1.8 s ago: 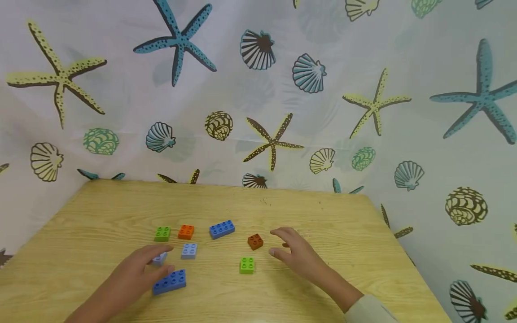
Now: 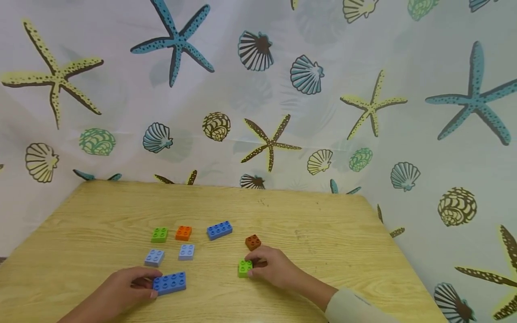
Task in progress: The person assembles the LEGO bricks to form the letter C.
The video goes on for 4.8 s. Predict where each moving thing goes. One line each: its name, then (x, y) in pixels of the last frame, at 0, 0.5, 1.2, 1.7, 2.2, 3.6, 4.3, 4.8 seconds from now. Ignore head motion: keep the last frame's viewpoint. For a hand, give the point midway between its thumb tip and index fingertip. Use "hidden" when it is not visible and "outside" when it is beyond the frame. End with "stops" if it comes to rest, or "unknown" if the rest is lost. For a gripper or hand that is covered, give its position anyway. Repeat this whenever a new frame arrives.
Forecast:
long blue brick: (170, 284) (179, 284) (200, 284) (217, 283) (226, 280) stops
left hand: (159, 271) (168, 271) (187, 270) (201, 270) (210, 267) (214, 266) (212, 264) (182, 253)

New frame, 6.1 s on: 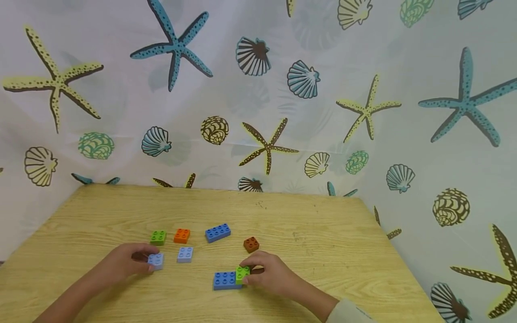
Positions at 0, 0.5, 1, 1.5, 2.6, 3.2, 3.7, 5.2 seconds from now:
light blue square brick: (156, 261) (177, 261) (203, 266) (210, 273) (214, 275) (214, 276) (215, 281) (215, 281)
left hand: (156, 250) (175, 248) (198, 255) (205, 261) (210, 264) (205, 259) (182, 245) (186, 244)

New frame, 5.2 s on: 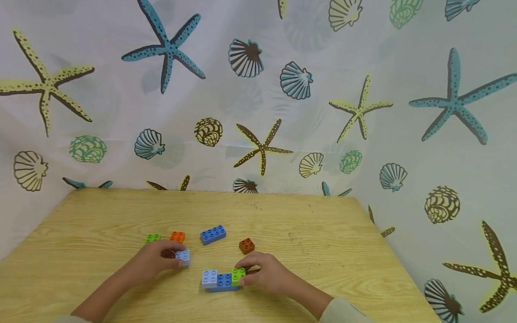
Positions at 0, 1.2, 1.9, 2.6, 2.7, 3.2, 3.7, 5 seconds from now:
light blue square brick: (183, 257) (208, 272) (208, 274) stops
green square brick: (153, 238) (153, 238) (153, 238) (153, 238) (153, 238) (153, 238) (153, 238) (161, 246)
left hand: (181, 247) (204, 260) (206, 260) (205, 258) (203, 253) (176, 234) (162, 228) (164, 237)

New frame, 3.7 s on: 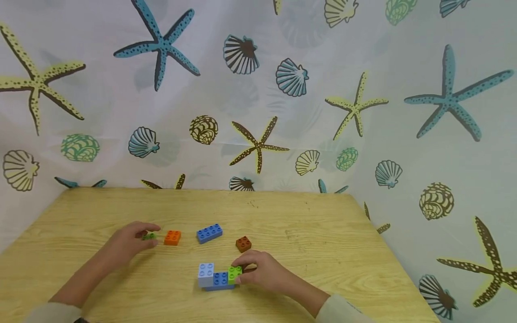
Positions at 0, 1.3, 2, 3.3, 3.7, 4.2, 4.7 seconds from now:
green square brick: (149, 237) (157, 246) (187, 251) (205, 266) stops
left hand: (158, 227) (159, 236) (187, 240) (205, 255) (203, 255) (203, 250) (181, 232)

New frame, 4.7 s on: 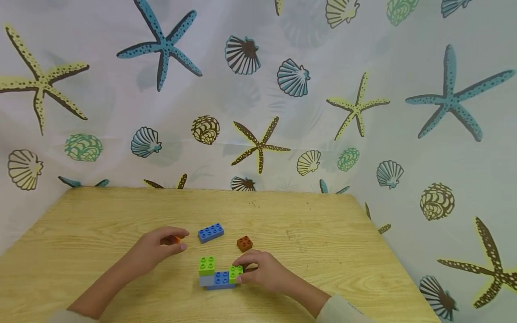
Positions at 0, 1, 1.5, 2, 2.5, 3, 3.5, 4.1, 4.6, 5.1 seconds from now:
orange square brick: (175, 240) (174, 236) (176, 238) (177, 240) (176, 242) (183, 249) (197, 251) (200, 251) (204, 261) (207, 258)
left hand: (183, 231) (174, 228) (174, 230) (174, 231) (175, 232) (182, 237) (194, 239) (196, 240) (202, 249) (204, 246)

